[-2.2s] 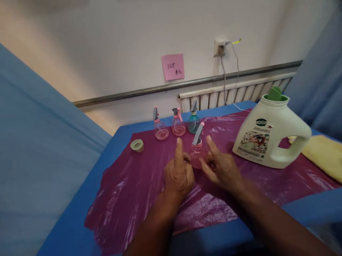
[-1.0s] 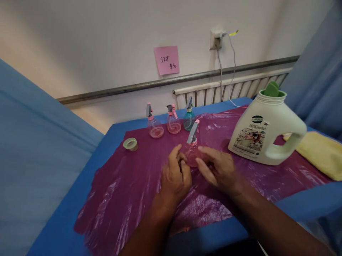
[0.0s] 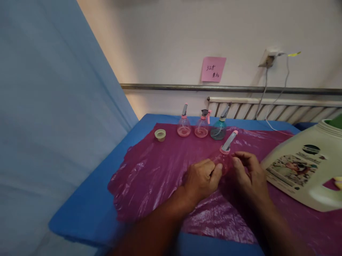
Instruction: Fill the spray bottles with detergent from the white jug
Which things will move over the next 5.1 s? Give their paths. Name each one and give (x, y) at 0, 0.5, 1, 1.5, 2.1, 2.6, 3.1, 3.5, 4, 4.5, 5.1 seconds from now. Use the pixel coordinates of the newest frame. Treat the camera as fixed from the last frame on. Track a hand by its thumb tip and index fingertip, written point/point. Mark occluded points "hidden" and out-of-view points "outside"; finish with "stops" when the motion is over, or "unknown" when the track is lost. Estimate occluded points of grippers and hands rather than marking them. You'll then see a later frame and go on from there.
clear pink spray bottle body: (223, 162) (221, 159) (218, 158) (220, 156) (220, 157) (220, 158) (221, 158) (221, 158) (219, 158) stops
grey and pink spray head with tube: (229, 142) (229, 142) (229, 142) (227, 137) (226, 135) (228, 136) (230, 136) (233, 136) (235, 131) (248, 122) (244, 120)
left hand: (220, 167)/(213, 179) (215, 161)/(214, 154) (221, 158)/(215, 137) (222, 147)/(217, 133) (221, 146)/(212, 131) (223, 145)/(209, 129) (223, 146)/(207, 130) (222, 145)/(208, 129) (224, 144)/(206, 128) (218, 137)/(200, 121) (198, 134)/(187, 121)
right hand: (234, 160)/(234, 155) (214, 165)/(226, 145) (211, 163)/(220, 148) (213, 163)/(219, 148) (213, 164)/(218, 147) (213, 163)/(219, 148) (213, 165)/(219, 147) stops

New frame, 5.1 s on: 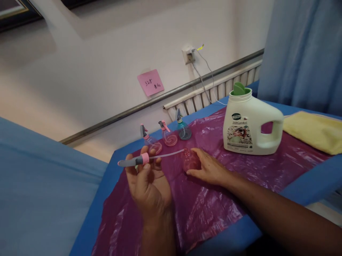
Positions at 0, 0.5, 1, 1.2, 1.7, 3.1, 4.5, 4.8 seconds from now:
clear pink spray bottle body: (191, 161) (191, 162) (190, 163) (192, 164) (192, 164) (188, 157) (175, 159) (174, 160)
grey and pink spray head with tube: (134, 161) (129, 173) (144, 188) (151, 196) (146, 208) stops
white detergent jug with green spout: (250, 123) (250, 123) (250, 123) (250, 123) (250, 123) (250, 123) (244, 132) (245, 141)
left hand: (149, 162)/(134, 156) (138, 161)/(135, 158) (152, 187)/(144, 171) (153, 202)/(157, 186) (142, 209)/(151, 192) (194, 170)/(176, 151) (181, 165)/(163, 153) (180, 166)/(162, 153)
right hand: (189, 172)/(190, 150) (189, 172)/(190, 150) (190, 173)/(190, 152) (190, 173)/(190, 153) (190, 173)/(190, 153) (186, 167)/(188, 143) (255, 122)/(253, 121) (252, 122)/(244, 121)

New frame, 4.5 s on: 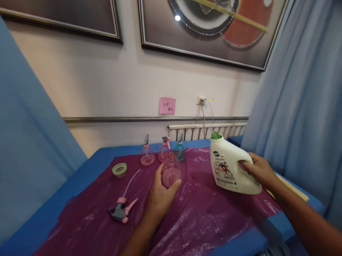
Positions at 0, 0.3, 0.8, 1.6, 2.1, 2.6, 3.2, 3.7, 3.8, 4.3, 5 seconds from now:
clear pink spray bottle body: (172, 173) (171, 173) (164, 181) (163, 185) (164, 182) (163, 181) (163, 178) (164, 179) (164, 179) (164, 178) (165, 177)
white detergent jug with green spout: (232, 166) (233, 172) (228, 173) (222, 178) stops
left hand: (176, 179)/(163, 164) (176, 180)/(163, 163) (168, 193)/(158, 169) (162, 198)/(160, 174) (159, 195)/(165, 170) (155, 195)/(164, 170) (152, 190)/(164, 167) (152, 191)/(165, 167) (152, 191)/(165, 167) (152, 190)/(165, 167) (151, 187)/(166, 166)
right hand: (241, 162)/(239, 161) (239, 160)/(234, 158) (232, 162)/(227, 161) (222, 164)/(217, 163) (220, 163)/(217, 163) (219, 165)/(215, 164) stops

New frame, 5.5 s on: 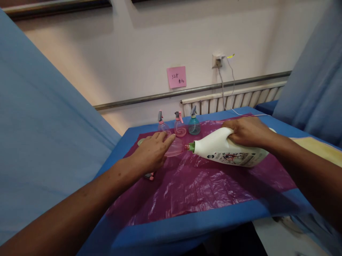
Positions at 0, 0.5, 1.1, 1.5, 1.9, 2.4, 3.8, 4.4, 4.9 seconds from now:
clear pink spray bottle body: (174, 147) (174, 145) (175, 145) (175, 145) (175, 144) (177, 142) (182, 136) (184, 137) (182, 135)
white detergent jug with green spout: (231, 148) (231, 148) (231, 148) (231, 148) (231, 148) (232, 148) (233, 146) (233, 146) (238, 144)
left hand: (162, 155)/(176, 138) (162, 154)/(175, 137) (160, 153)/(175, 136) (162, 150)/(177, 134) (162, 147)/(177, 133) (163, 145)/(178, 131) (169, 136)/(185, 126) (173, 135)/(192, 128) (168, 139)/(183, 125)
right hand: (230, 134)/(225, 134) (231, 134)/(225, 134) (231, 134)/(226, 134) (231, 134)/(226, 134) (231, 134)/(226, 133) (232, 133)/(226, 133) (234, 131)/(227, 132) (233, 132)/(227, 132) (240, 129)/(233, 128)

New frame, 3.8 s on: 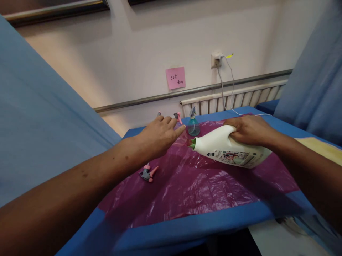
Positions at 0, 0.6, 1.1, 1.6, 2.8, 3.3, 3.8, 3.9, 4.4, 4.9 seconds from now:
clear pink spray bottle body: (180, 138) (182, 139) (180, 137) (184, 142) (189, 156) stops
grey and pink spray head with tube: (147, 174) (147, 174) (147, 174) hidden hidden (146, 172) (152, 128) (159, 120) (189, 117) (195, 126)
white detergent jug with green spout: (232, 147) (233, 148) (237, 145) (241, 144) hidden hidden hidden (266, 134) stops
left hand: (167, 138)/(184, 128) (172, 137)/(190, 130) (166, 141)/(181, 127) (184, 153)/(181, 130) (164, 166)/(168, 158) (144, 181)/(151, 175) (149, 137)/(145, 125) (156, 130)/(151, 115) (185, 127)/(185, 114) (191, 134)/(189, 133)
right hand: (233, 133)/(227, 133) (233, 133)/(226, 133) (240, 131)/(232, 129) (247, 131)/(236, 127) unknown

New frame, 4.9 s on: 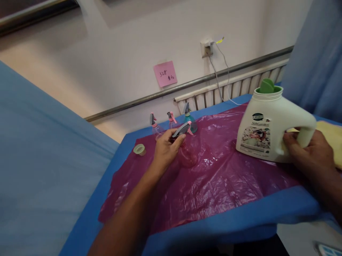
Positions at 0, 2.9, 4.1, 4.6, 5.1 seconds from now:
grey and pink spray head with tube: (182, 130) (180, 134) (180, 141) stops
left hand: (184, 136)/(182, 133) (185, 142)/(181, 139) (180, 142)/(181, 139) (185, 141)/(179, 137) (185, 143)/(181, 140)
right hand: (284, 136)/(290, 136) (182, 159)/(184, 145) stops

